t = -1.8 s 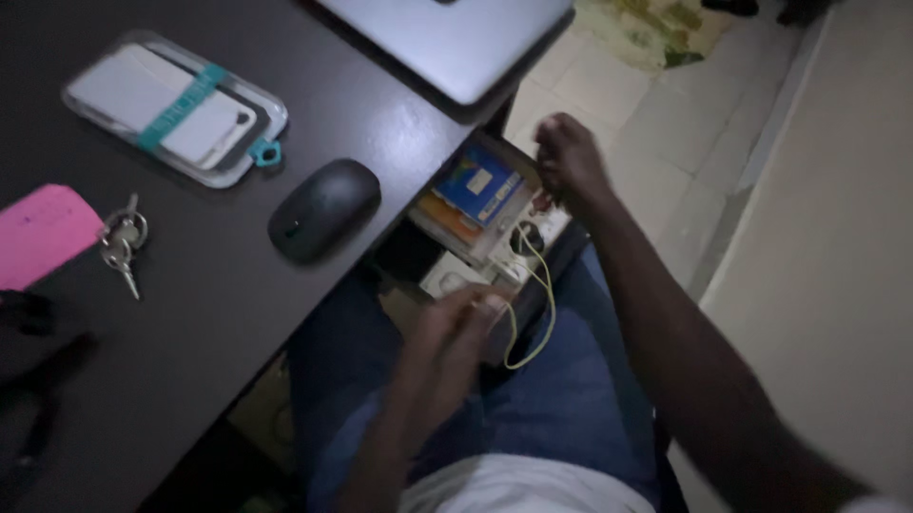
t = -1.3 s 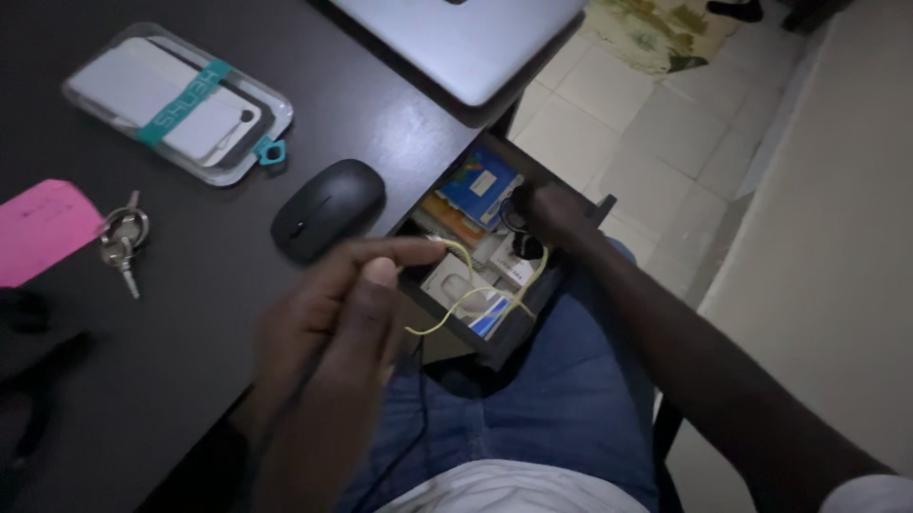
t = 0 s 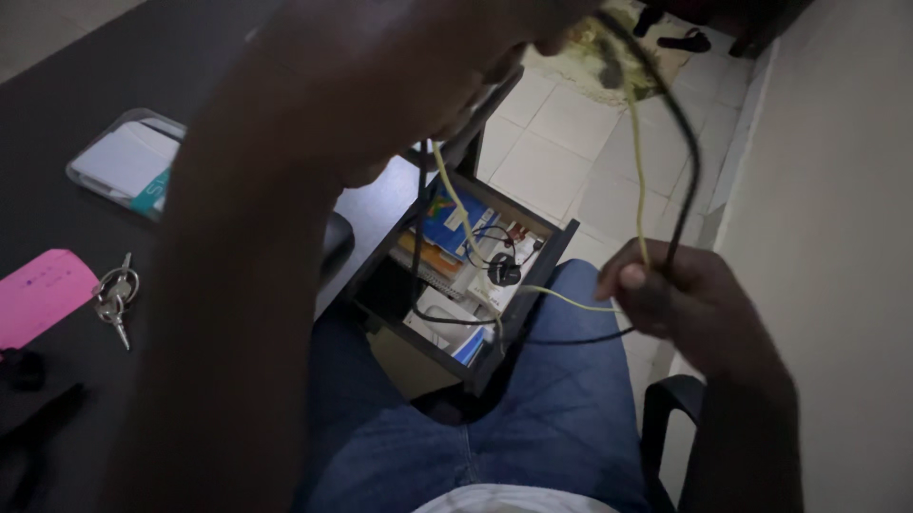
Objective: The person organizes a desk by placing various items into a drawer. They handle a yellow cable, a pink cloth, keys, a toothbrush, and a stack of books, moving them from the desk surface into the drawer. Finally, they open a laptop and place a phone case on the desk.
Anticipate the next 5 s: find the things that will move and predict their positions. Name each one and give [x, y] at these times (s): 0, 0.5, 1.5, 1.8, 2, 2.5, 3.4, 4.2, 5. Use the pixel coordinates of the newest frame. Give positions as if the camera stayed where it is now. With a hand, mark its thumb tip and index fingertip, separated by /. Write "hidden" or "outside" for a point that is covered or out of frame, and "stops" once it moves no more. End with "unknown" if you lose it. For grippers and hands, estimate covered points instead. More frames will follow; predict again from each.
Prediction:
yellow and black cables: [649, 185] [610, 208] [481, 204] [577, 199] [552, 214] [506, 231] [441, 266] [441, 256] [409, 258]
left hand: [632, 141]/[587, 158] [751, 8]/[710, 48] outside/[263, 0] [431, 333]/[328, 187] [469, 323]/[407, 115] [549, 255]/[539, 272] [412, 249]/[423, 260] [458, 259]/[463, 263] [16, 482]/outside
right hand: [641, 278]/[626, 305] [754, 167]/[705, 191] [543, 286]/[519, 296] [648, 212]/[620, 235] [599, 210]/[586, 235] [548, 129]/[523, 160] [455, 265]/[457, 273] [467, 286]/[466, 279] [100, 432]/[45, 424]

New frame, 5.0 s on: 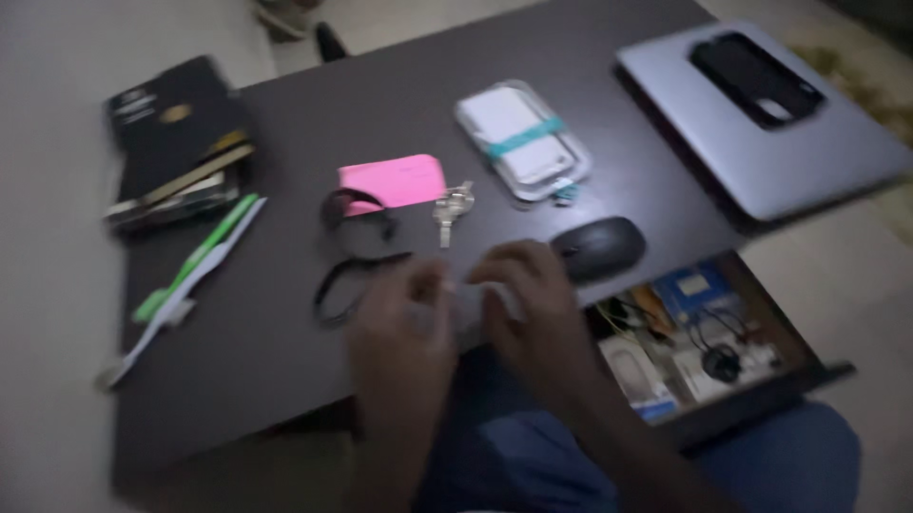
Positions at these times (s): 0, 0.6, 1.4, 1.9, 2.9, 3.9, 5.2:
black wristband: [342, 288] [414, 266] [545, 262] [752, 353] [689, 295] stops
round-faced wristwatch: [354, 218] [354, 218] [354, 218] [354, 218] [354, 218] [373, 210] [736, 373]
keys on a ring: [451, 208] [451, 208] [451, 208] [451, 208] [480, 235] [542, 284] hidden
left hand: [449, 293]/[436, 273] [386, 268]/[384, 253] [541, 266]/[551, 242] [700, 367]/[710, 347] [518, 240]/[512, 210] [377, 208]/[357, 198] [751, 382]/[748, 366]
right hand: [491, 297]/[484, 271] [420, 271]/[402, 232] [565, 279]/[560, 239] [755, 352]/[757, 333] [624, 278]/[614, 268] [540, 261]/[544, 286] [775, 395]/[785, 376]

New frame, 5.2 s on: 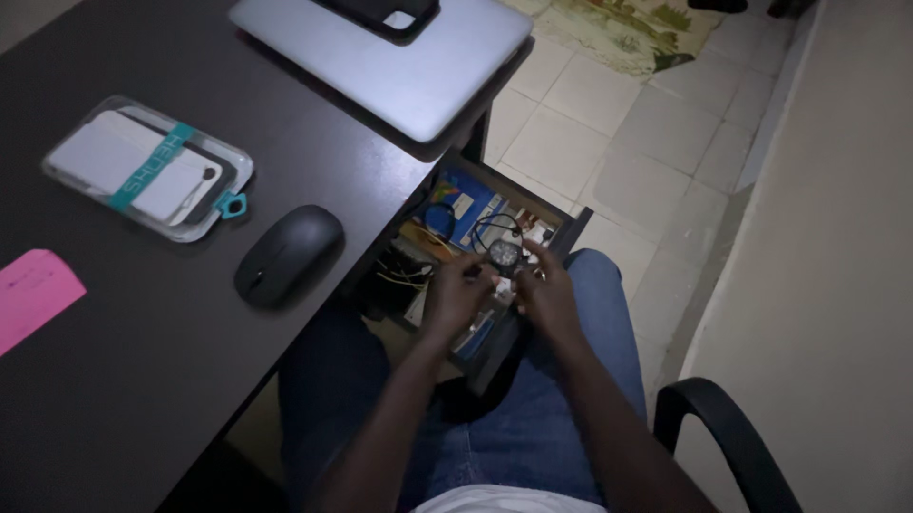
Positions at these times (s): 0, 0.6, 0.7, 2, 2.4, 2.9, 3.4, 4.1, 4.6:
round-faced wristwatch: [504, 255] [531, 244] [528, 242] [504, 256] [511, 262] [523, 256] hidden hidden hidden
pink paper note: [31, 295] [31, 295] [31, 295] [31, 295] [31, 295] [31, 295] [47, 284] [55, 159] [87, 85]
clear package with teal band: [148, 168] [148, 168] [148, 168] [148, 168] [148, 168] [148, 168] [148, 168] [129, 174] [92, 91]
left hand: [498, 277]/[491, 262] [528, 262]/[520, 243] [520, 259]/[516, 244] [491, 245]/[503, 242] [513, 265]/[502, 267] [514, 270]/[509, 256] outside outside/[1, 197] outside
right hand: [519, 273]/[519, 249] [541, 260]/[542, 239] [543, 255]/[543, 239] [524, 267]/[508, 236] [526, 263]/[515, 247] [523, 263]/[521, 258] [473, 246]/[456, 234] [149, 168]/[133, 151] [105, 105]/[128, 70]

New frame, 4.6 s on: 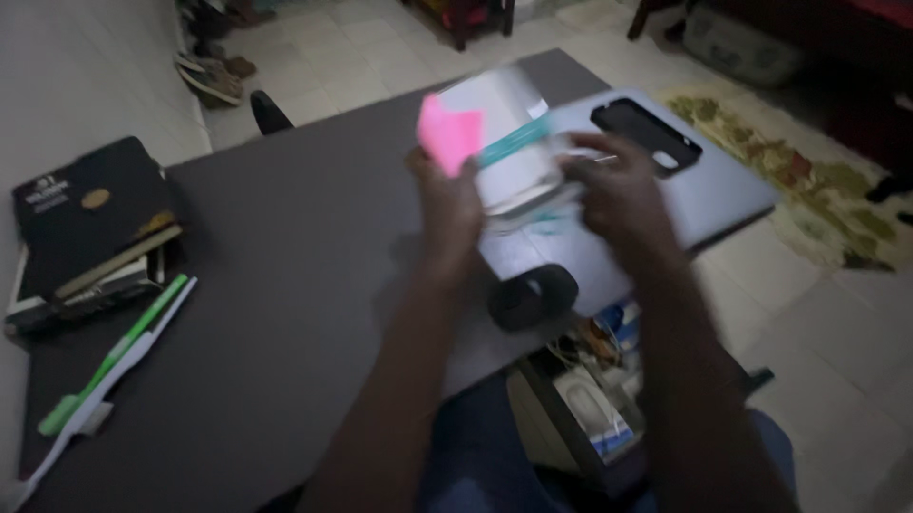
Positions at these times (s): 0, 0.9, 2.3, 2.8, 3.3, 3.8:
pink paper note: [449, 134] [628, 326] [636, 380] [619, 364] [602, 366] hidden
clear package with teal band: [506, 145] [652, 320] [703, 302] stops
left hand: [469, 151]/[432, 133] [666, 344]/[651, 331] [638, 352]/[651, 343] [633, 367]/[633, 359] [648, 364]/[645, 359] [628, 341]/[641, 359]
right hand: [566, 162]/[568, 146] [713, 365]/[707, 359] [687, 375]/[678, 366] [680, 370]/[675, 362] [641, 387]/[643, 374] [648, 389]/[655, 375]

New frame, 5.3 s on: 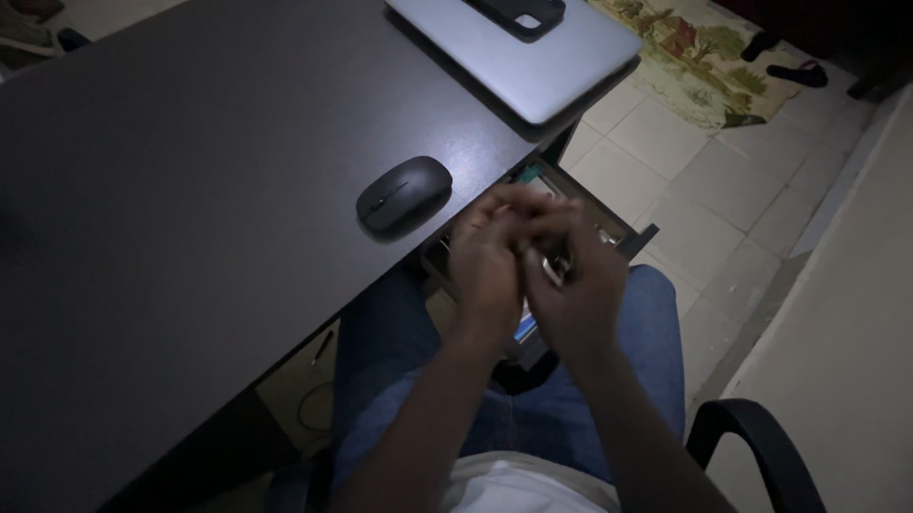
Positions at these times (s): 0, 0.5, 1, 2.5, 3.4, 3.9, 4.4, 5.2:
keys on a ring: hidden hidden hidden hidden [394, 100] [350, 70] stops
black computer mouse: [404, 195] [404, 195] [404, 195] [404, 195] [404, 195] [393, 180] [482, 32] [482, 36]
black phone case: [516, 14] [516, 14] [516, 14] [516, 14] [516, 14] [516, 14] [516, 14] outside
left hand: [511, 208]/[532, 205] [475, 208]/[497, 233] [480, 232]/[476, 231] [551, 282]/[550, 254] [365, 48]/[378, 64] [318, 108]/[318, 101] [390, 116]/[388, 106] [405, 144]/[406, 138]
right hand: [525, 247]/[531, 231] [522, 244]/[524, 229] [507, 251]/[506, 242] [553, 260]/[540, 252] [410, 90]/[404, 78] [413, 221]/[385, 155] [467, 60]/[508, 27] [530, 5]/outside

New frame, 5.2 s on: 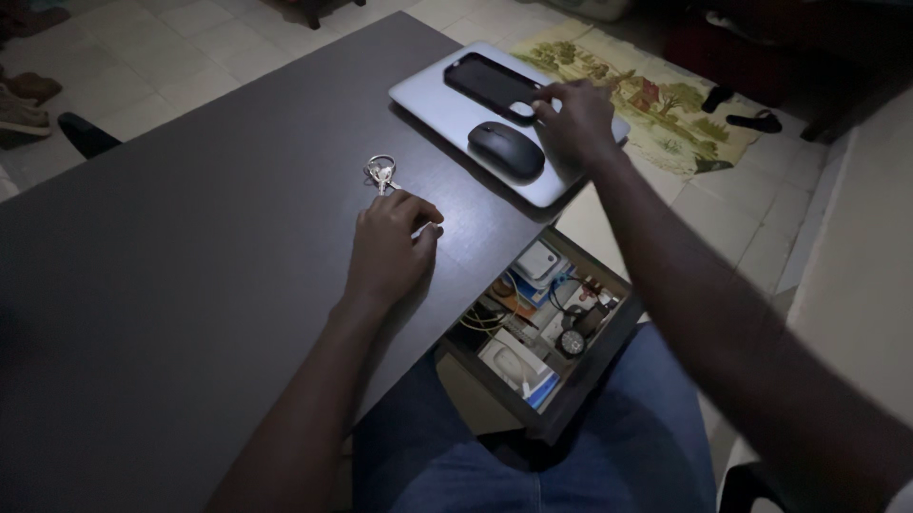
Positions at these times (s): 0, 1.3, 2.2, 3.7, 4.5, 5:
black phone case: [496, 87] [585, 380] [540, 78] [525, 98] [525, 98] hidden
dark desk drawer: [542, 328] [542, 328] [542, 328] [557, 317] [492, 284] [413, 320]
left hand: [434, 230]/[435, 224] [570, 355]/[569, 339] [548, 85]/[551, 102] [491, 213]/[497, 218] [308, 300]/[320, 278] outside
right hand: [532, 105]/[538, 96] [596, 301]/[590, 289] [592, 139]/[631, 85] [647, 311]/[598, 313] [491, 248]/[477, 252] [285, 356]/[250, 336]

